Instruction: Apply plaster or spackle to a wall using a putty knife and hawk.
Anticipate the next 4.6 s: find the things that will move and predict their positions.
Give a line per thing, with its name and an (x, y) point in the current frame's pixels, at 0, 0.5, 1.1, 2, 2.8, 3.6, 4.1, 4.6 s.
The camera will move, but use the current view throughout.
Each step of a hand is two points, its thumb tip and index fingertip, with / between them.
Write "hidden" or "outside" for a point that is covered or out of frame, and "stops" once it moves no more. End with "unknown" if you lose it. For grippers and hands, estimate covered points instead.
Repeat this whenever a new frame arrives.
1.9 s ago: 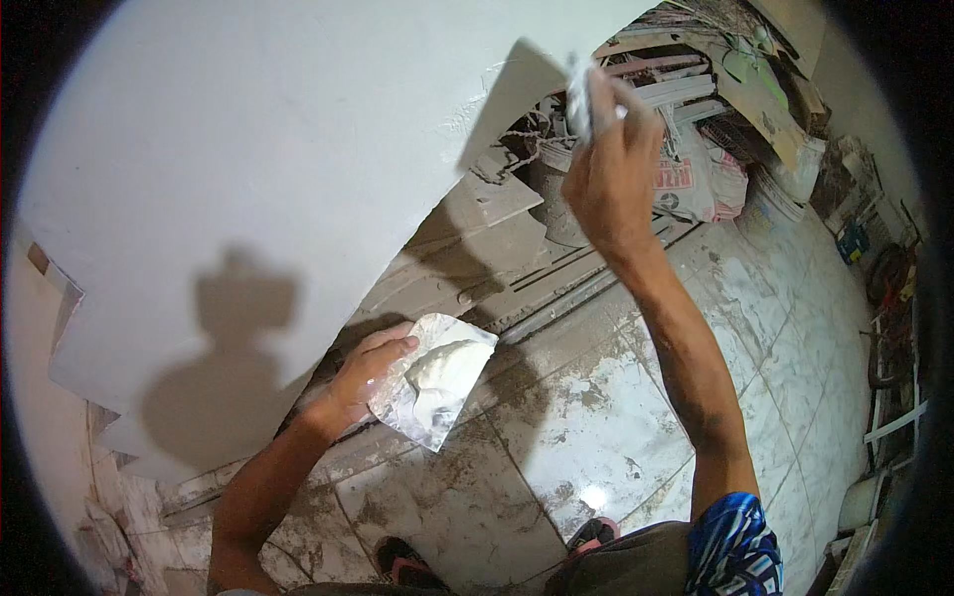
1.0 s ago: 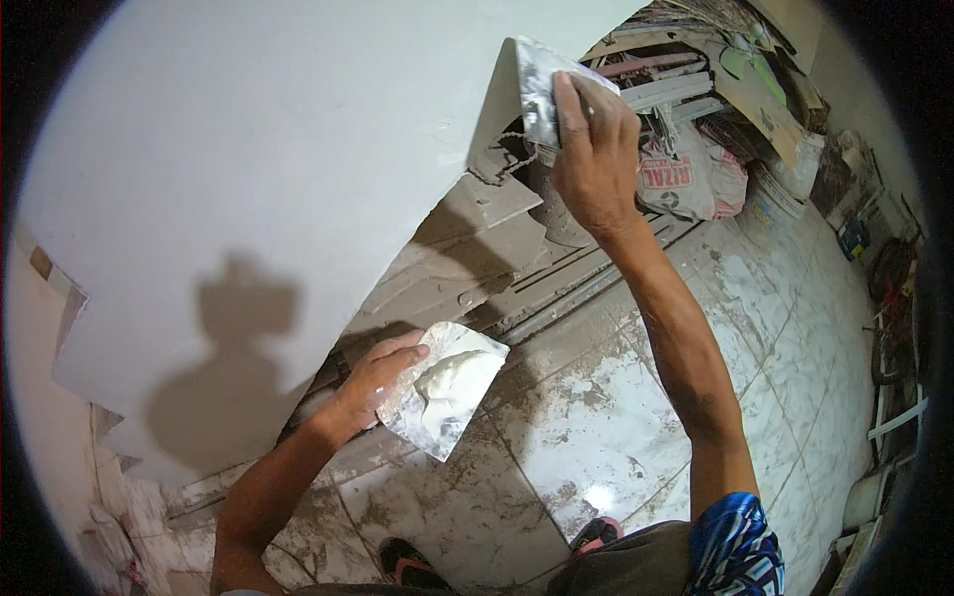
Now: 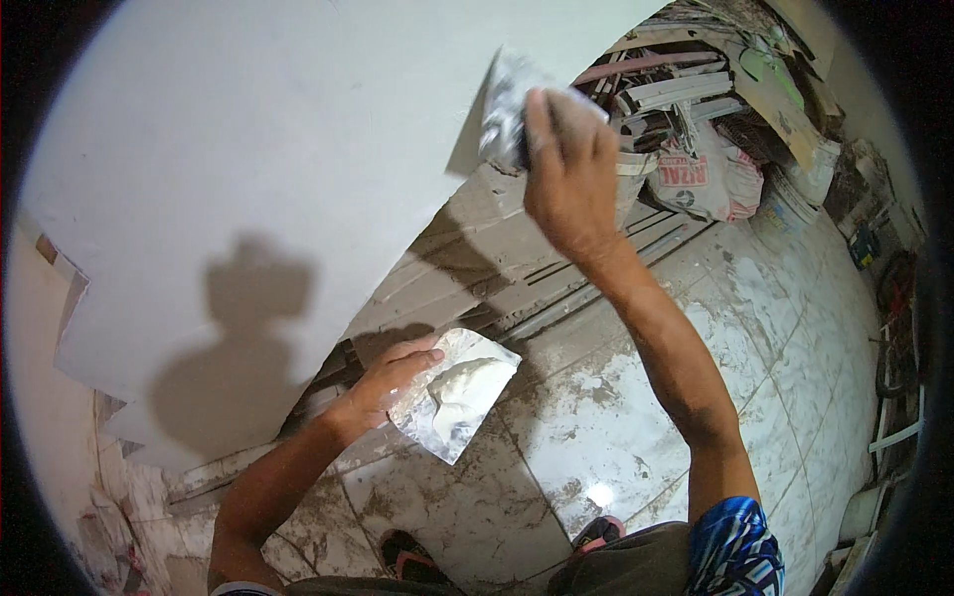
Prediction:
metal putty scraper with black grip: (532, 113) (492, 171) (463, 203) (486, 194) (460, 180) (546, 42) (450, 219) outside
left hand: (431, 353)/(442, 345) (418, 368)/(424, 345) (431, 352)/(441, 344) (433, 351)/(450, 347) (434, 346)/(446, 345) (444, 367)/(454, 343) (425, 356)/(434, 345) (432, 353)/(448, 352)
right hand: (544, 143)/(544, 91) (507, 203)/(485, 150) (479, 232)/(462, 186) (511, 209)/(489, 161) (482, 208)/(464, 154) (568, 90)/(563, 30) (490, 244)/(465, 186) (657, 13)/outside

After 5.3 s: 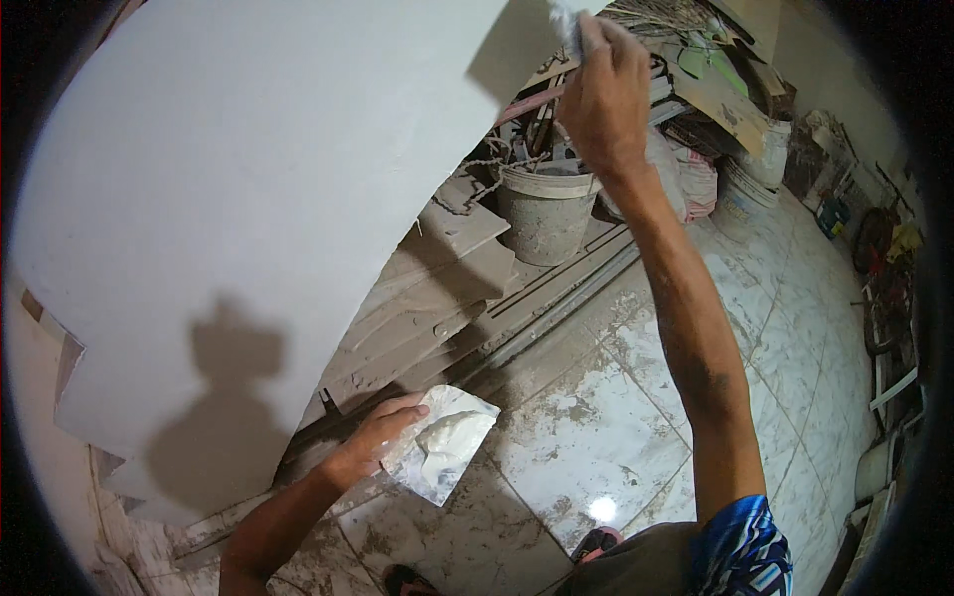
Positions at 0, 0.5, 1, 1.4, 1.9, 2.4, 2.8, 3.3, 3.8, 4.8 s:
metal putty scraper with black grip: (569, 30) (450, 179) (522, 4) (377, 298) (532, 220) (655, 287) (702, 330) (674, 307) (407, 388) (352, 401)
metal plate loaded with white plaster: (440, 441) (440, 438) (437, 436) (432, 437) (380, 438) (462, 341) (491, 359) (492, 331) (434, 347) (393, 357)
left hand: (415, 422)/(428, 405) (415, 406)/(430, 397) (418, 398)/(433, 395) (409, 449)/(411, 405) (350, 397)/(376, 390) (413, 305)/(446, 297) (449, 317)/(481, 310) (455, 288)/(494, 290) (390, 302)/(434, 308) (345, 278)/(398, 281)
right hand: (582, 67)/(576, 13) (497, 182)/(471, 130) (532, 59)/(537, 6) (417, 318)/(381, 277) (536, 246)/(530, 217) (677, 298)/(671, 285) (724, 356)/(710, 337) (706, 359)/(689, 335) (444, 440)/(366, 360) (444, 500)/(334, 417)

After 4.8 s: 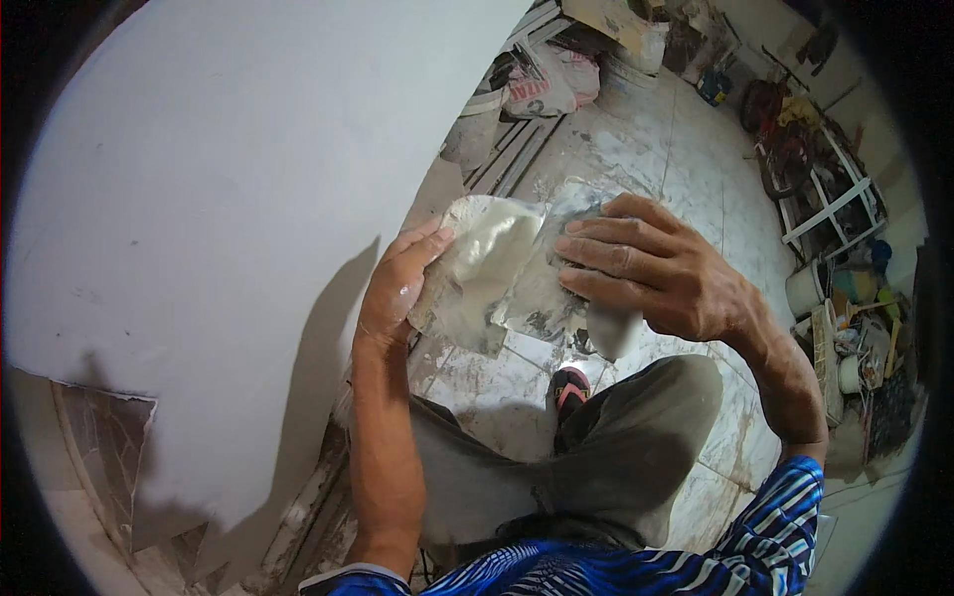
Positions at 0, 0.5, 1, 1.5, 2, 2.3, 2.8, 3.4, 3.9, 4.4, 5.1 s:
metal putty scraper with black grip: (555, 268) (585, 247) outside outside outside outside outside outside outside (470, 7) (571, 195)
metal plate loaded with white plaster: (477, 268) (470, 275) (477, 285) (462, 293) (457, 292) (452, 296) (457, 292) (461, 290) (463, 289) (446, 293) (462, 268)
left hand: (436, 221)/(446, 218) (439, 243)/(453, 232) (447, 254)/(455, 247) (436, 253)/(439, 249) (426, 256)/(429, 246) (425, 259)/(423, 252) (433, 255)/(442, 242) (435, 255)/(446, 240) (436, 253)/(449, 240) (416, 250)/(414, 244) (426, 236)/(439, 226)
right hand: (614, 293)/(572, 270) (620, 253)/(579, 234) outside (592, 9)/outside outside outside outside outside outside (496, 37)/outside (583, 216)/(571, 185)

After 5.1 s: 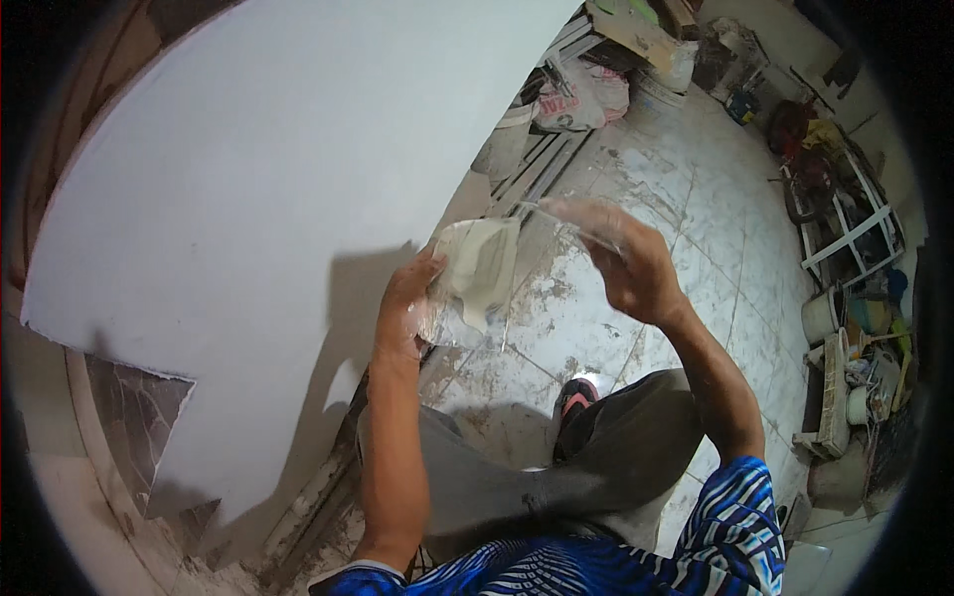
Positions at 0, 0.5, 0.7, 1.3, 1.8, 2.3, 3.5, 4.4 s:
metal putty scraper with black grip: (569, 223) (534, 295) (555, 280) (572, 58) (552, 74) outside outside (450, 69)
metal plate loaded with white plaster: (471, 280) (474, 288) (463, 287) (450, 321) (422, 355) (405, 376) (439, 356) (435, 351)
left hand: (439, 250)/(453, 239) (453, 253)/(451, 247) (434, 254)/(439, 246) (424, 284)/(430, 272) (397, 319)/(402, 299) (371, 337)/(369, 319) (405, 315)/(411, 291) (402, 313)/(414, 289)
right hand: (580, 243)/(569, 215) (573, 309)/(532, 294) (592, 281)/(552, 271) (575, 73)/(572, 70) (546, 106)/(551, 85) outside (530, 29)/outside (484, 100)/(480, 55)

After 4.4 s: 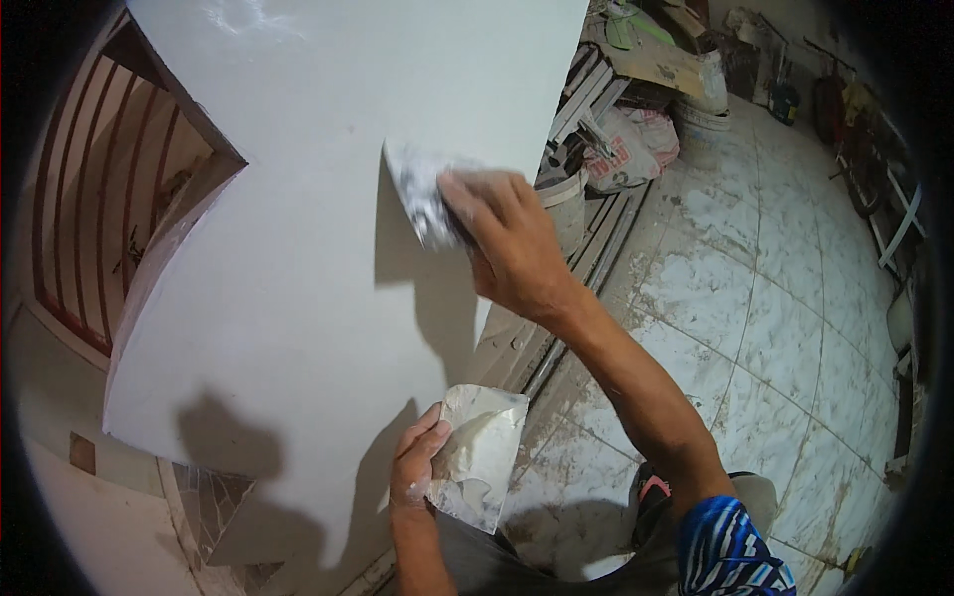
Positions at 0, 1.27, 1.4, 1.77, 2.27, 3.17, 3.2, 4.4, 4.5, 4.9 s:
metal putty scraper with black grip: (435, 194) (442, 31) (402, 141) outside outside (489, 98) (471, 95) (461, 122) (358, 191) (544, 335)
metal plate loaded with white plaster: (477, 453) (479, 449) (478, 448) (485, 446) (490, 438) (490, 437) (488, 439) (505, 422) (504, 429) (524, 402)
left hand: (442, 422)/(460, 395) (447, 418)/(461, 394) (440, 417)/(449, 396) (445, 411)/(451, 392) (447, 412)/(456, 393) (451, 409)/(460, 389) (450, 411)/(462, 390) (478, 397)/(493, 380) (478, 399)/(493, 380) (474, 384)/(485, 365)
right hand: (482, 213)/(455, 174) (482, 79)/(461, 35) (472, 128)/(436, 87) (522, 4)/(529, 16) (461, 12)/outside (507, 164)/(495, 102) (489, 167)/(479, 103) (464, 197)/(461, 133) (416, 246)/(389, 178) (573, 346)/(512, 328)

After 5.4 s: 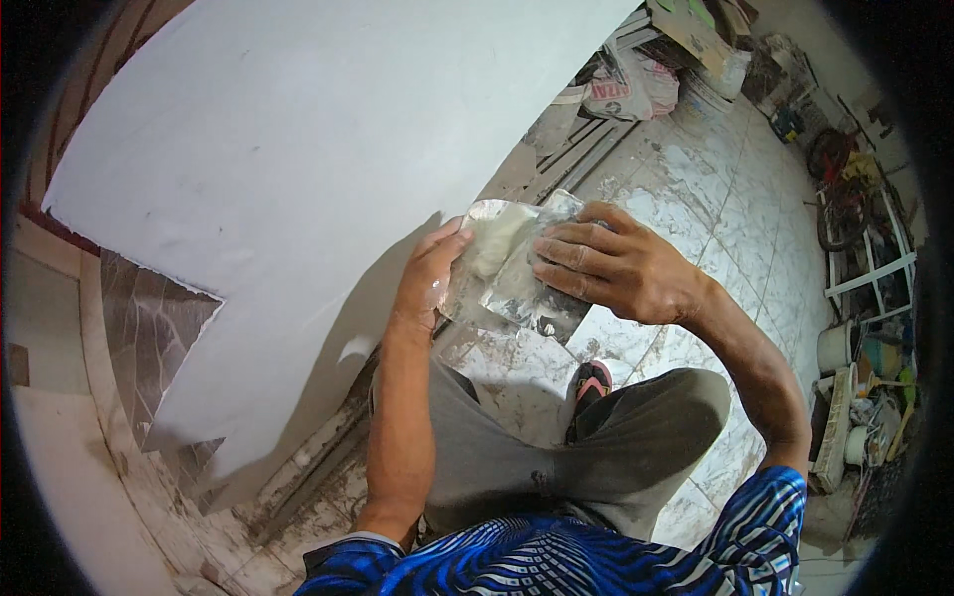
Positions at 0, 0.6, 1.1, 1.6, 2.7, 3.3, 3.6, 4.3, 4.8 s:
metal putty scraper with black grip: (543, 271) (597, 172) outside outside outside outside hidden outside hidden
right hand: (586, 278)/(546, 261) (634, 199)/(598, 176) outside (537, 42)/outside (546, 30)/outside outside unknown

